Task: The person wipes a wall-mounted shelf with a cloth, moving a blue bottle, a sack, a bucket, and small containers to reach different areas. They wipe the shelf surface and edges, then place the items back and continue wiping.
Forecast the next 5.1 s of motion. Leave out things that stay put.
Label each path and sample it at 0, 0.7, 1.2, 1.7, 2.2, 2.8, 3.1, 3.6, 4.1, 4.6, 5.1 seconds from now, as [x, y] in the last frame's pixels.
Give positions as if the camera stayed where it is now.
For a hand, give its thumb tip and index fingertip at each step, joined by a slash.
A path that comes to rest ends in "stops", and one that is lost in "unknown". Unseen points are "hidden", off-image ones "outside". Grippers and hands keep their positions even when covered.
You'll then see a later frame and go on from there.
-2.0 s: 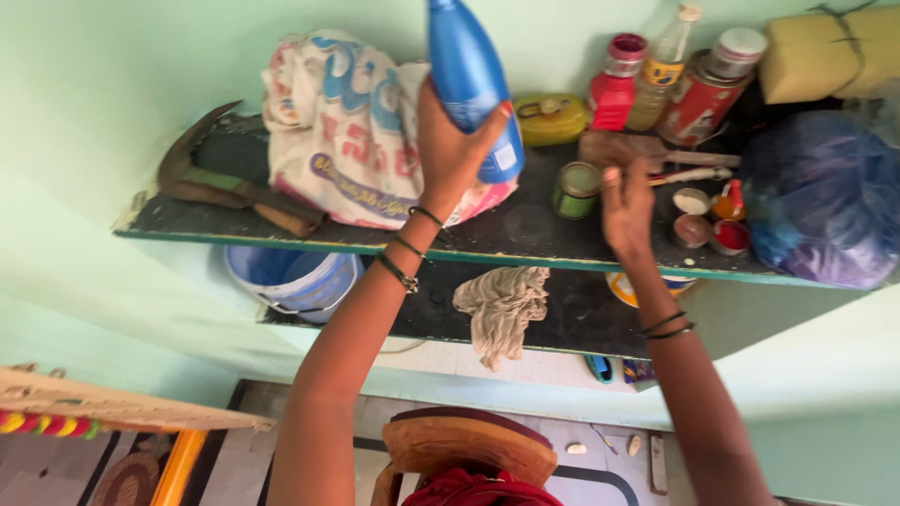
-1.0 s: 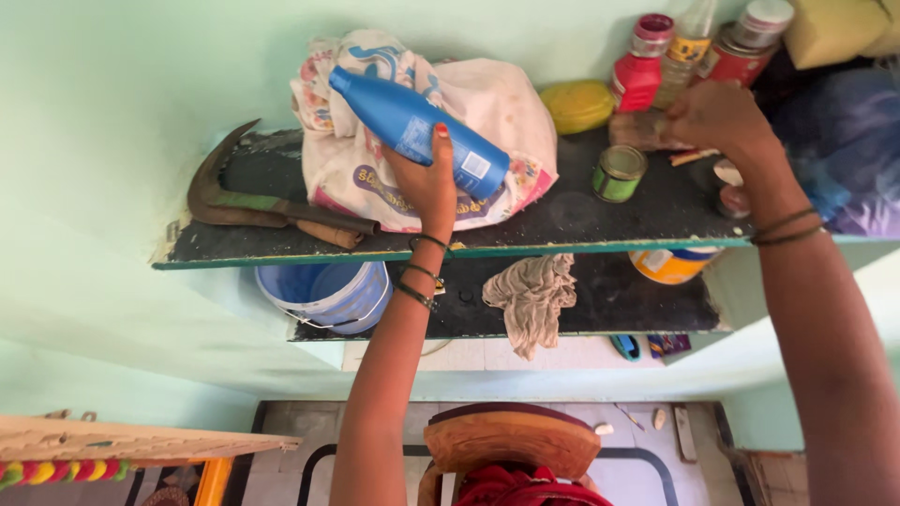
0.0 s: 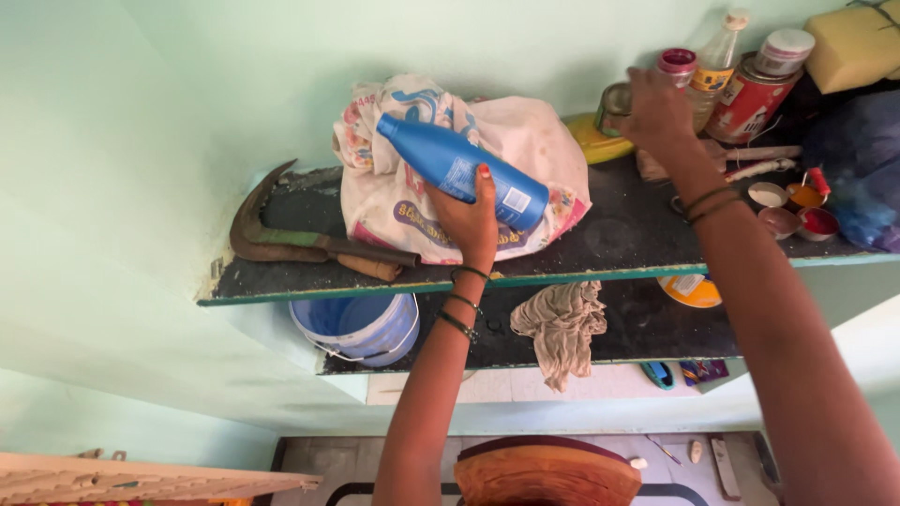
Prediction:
blue plastic bottle: [463, 171] [457, 178] [448, 167] [491, 200] [685, 125] [668, 114] [658, 101] [85, 363] [197, 202] [162, 251] [162, 251]
small dark metal clip: [678, 205] [676, 211] [575, 128] [586, 118] [586, 118] [586, 118] [586, 118] [586, 118] [586, 118] hidden hidden
stacked pair of sickles: [298, 245] [298, 245] [298, 245] [298, 245] [298, 245] [298, 245] [298, 245] [298, 245] [298, 245] [276, 252] [266, 264]
left hand: [485, 167]/[435, 161] [483, 169]/[435, 160] [482, 171]/[432, 161] [498, 158]/[429, 153] [676, 151]/[629, 107] [659, 157]/[621, 114] [682, 144]/[625, 99] [309, 173]/[245, 132] [280, 162]/[277, 131] [259, 207]/[232, 197] [274, 225]/[239, 228]
right hand: [607, 124]/[631, 75] [679, 228]/[696, 228] [578, 145]/[592, 131] [687, 194]/[694, 187] [707, 225]/[709, 216] [703, 222]/[710, 218] [703, 214]/[708, 213] [628, 201]/[636, 187] [612, 207]/[622, 196] [596, 211]/[599, 196] [354, 281]/[329, 239]

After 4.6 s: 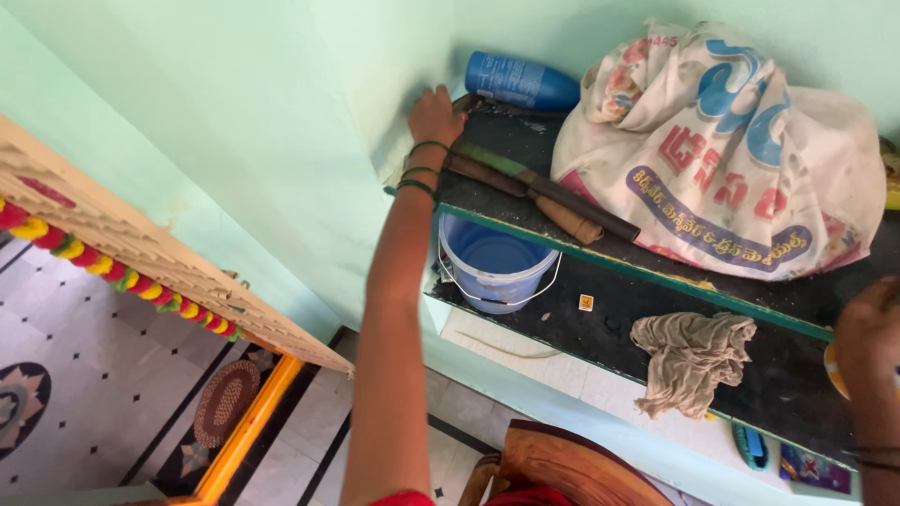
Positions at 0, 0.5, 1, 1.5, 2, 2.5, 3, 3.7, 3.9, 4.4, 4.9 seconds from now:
blue plastic bottle: [520, 82] [520, 82] [520, 82] [520, 82] [520, 82] [497, 106] [502, 89] [521, 79] stops
stacked pair of sickles: [492, 166] [494, 173] [494, 201] [499, 203] [495, 189] [491, 188] [490, 189] [485, 180] [484, 178] [486, 174] [496, 177]
left hand: [464, 117]/[444, 96] [466, 140]/[432, 129] [444, 152]/[432, 153] [443, 143]/[440, 149] [447, 136]/[445, 145] [448, 138]/[446, 147] [449, 139]/[448, 146] [444, 129]/[444, 133] [441, 126]/[442, 130] [443, 128]/[443, 134] [442, 125]/[440, 125]
right hand: [839, 283]/[854, 268] [544, 229]/[545, 177] [570, 245]/[561, 201] [563, 231]/[555, 193] [537, 210]/[541, 179] [523, 130]/[514, 76] [510, 122]/[515, 71] [511, 211]/[502, 171] [510, 204]/[498, 169] [509, 204]/[497, 165] [563, 224]/[560, 190]

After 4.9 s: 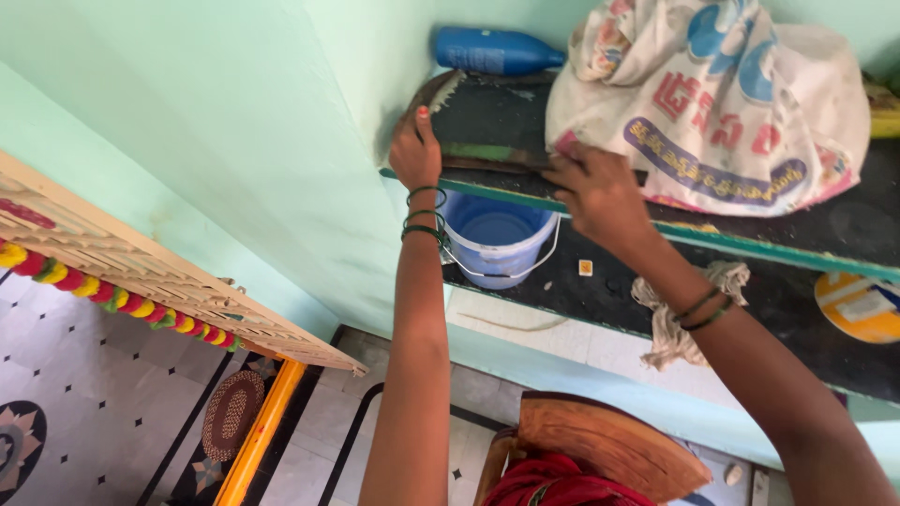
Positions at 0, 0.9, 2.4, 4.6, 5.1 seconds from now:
left hand: [421, 110]/[418, 111] [610, 301]/[608, 297] [613, 297]/[609, 286] [433, 238]/[416, 248] [445, 242]/[439, 249]
right hand: [561, 195]/[554, 160] [798, 252]/[793, 243] [796, 300]/[801, 275] unknown

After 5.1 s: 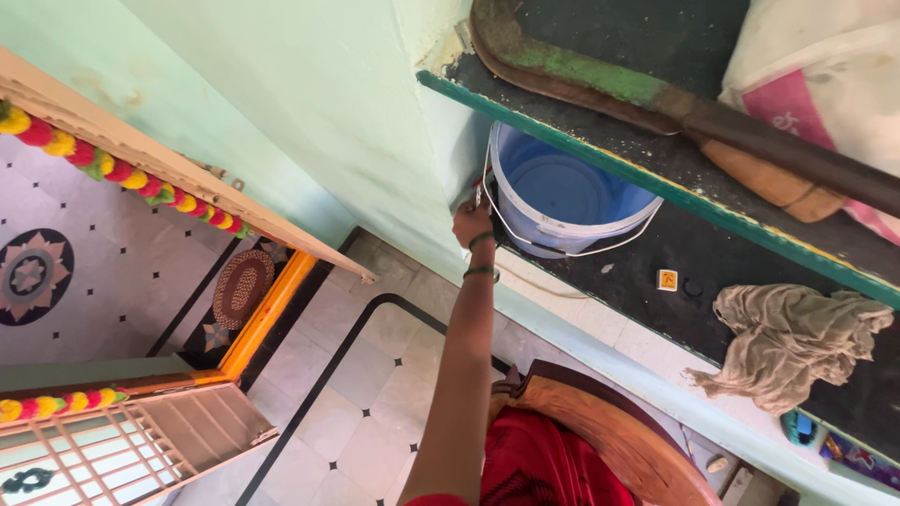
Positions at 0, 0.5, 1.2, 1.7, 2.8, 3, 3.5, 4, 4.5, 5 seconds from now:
small foil sachets: [478, 198] [481, 250] [847, 484] [843, 487] [871, 503] outside outside outside outside outside
left hand: [483, 195]/[473, 202] [486, 250]/[476, 253] [835, 466]/[816, 454] [870, 472]/[870, 482] outside [866, 445]/[871, 442] outside outside outside outside

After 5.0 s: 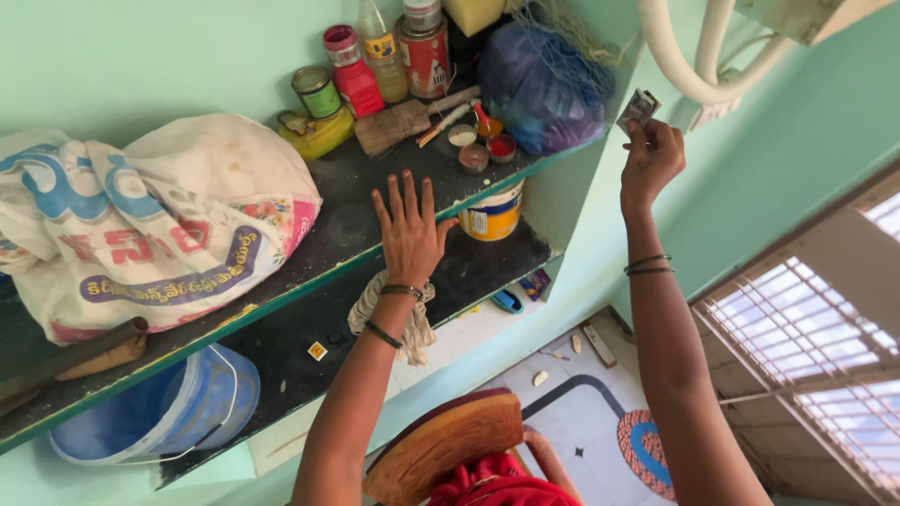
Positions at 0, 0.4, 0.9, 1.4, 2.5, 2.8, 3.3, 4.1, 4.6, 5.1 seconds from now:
small foil sachets: [638, 111] [623, 94] [616, 91] hidden hidden hidden hidden hidden hidden hidden
left hand: [454, 214]/[423, 180] [456, 210]/[426, 175] [457, 209]/[429, 174] [458, 209]/[430, 176] [458, 210]/[430, 178] [457, 210]/[430, 179] [457, 209]/[431, 179] [462, 213]/[434, 178] [403, 330]/[402, 319] [309, 405]/[305, 395]
right hand: [631, 123]/[638, 128] [611, 108]/[625, 115] [610, 105]/[622, 107] [621, 99]/[621, 100] [616, 102]/[617, 100] [614, 100]/[614, 98] [615, 108]/[615, 105] [546, 223]/[549, 221] [469, 324]/[469, 311] [301, 301]/[309, 269]

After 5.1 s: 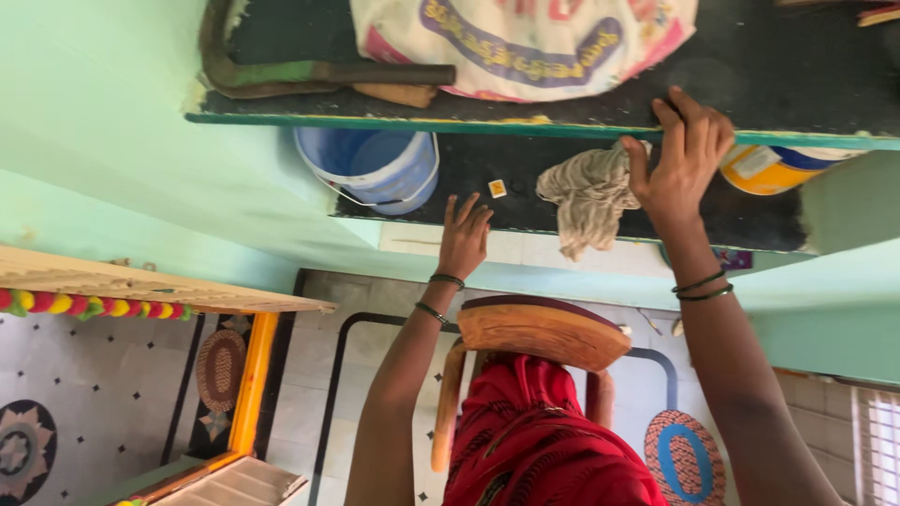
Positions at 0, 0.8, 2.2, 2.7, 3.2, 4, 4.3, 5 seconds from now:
beige cloth rag: [591, 194] [591, 194] [605, 207] [599, 208] [532, 212] [609, 176] [616, 187] [630, 211]
small yellow matchbox: [496, 188] hidden [506, 190] [484, 211] [490, 209] [766, 127] [755, 133] [755, 133]
left hand: [486, 224]/[490, 213] [519, 149]/[529, 127] [518, 205]/[508, 181] [493, 210]/[480, 197] [501, 204]/[486, 193] [786, 136]/[807, 96] [694, 207]/[718, 195] [553, 231]/[530, 199]
right hand: [629, 130]/[664, 101] [615, 172]/[635, 152] [610, 211]/[606, 198] [571, 151]/[583, 139] [500, 223]/[490, 208] [611, 204]/[620, 182] [614, 202]/[634, 179] [619, 195]/[628, 181]

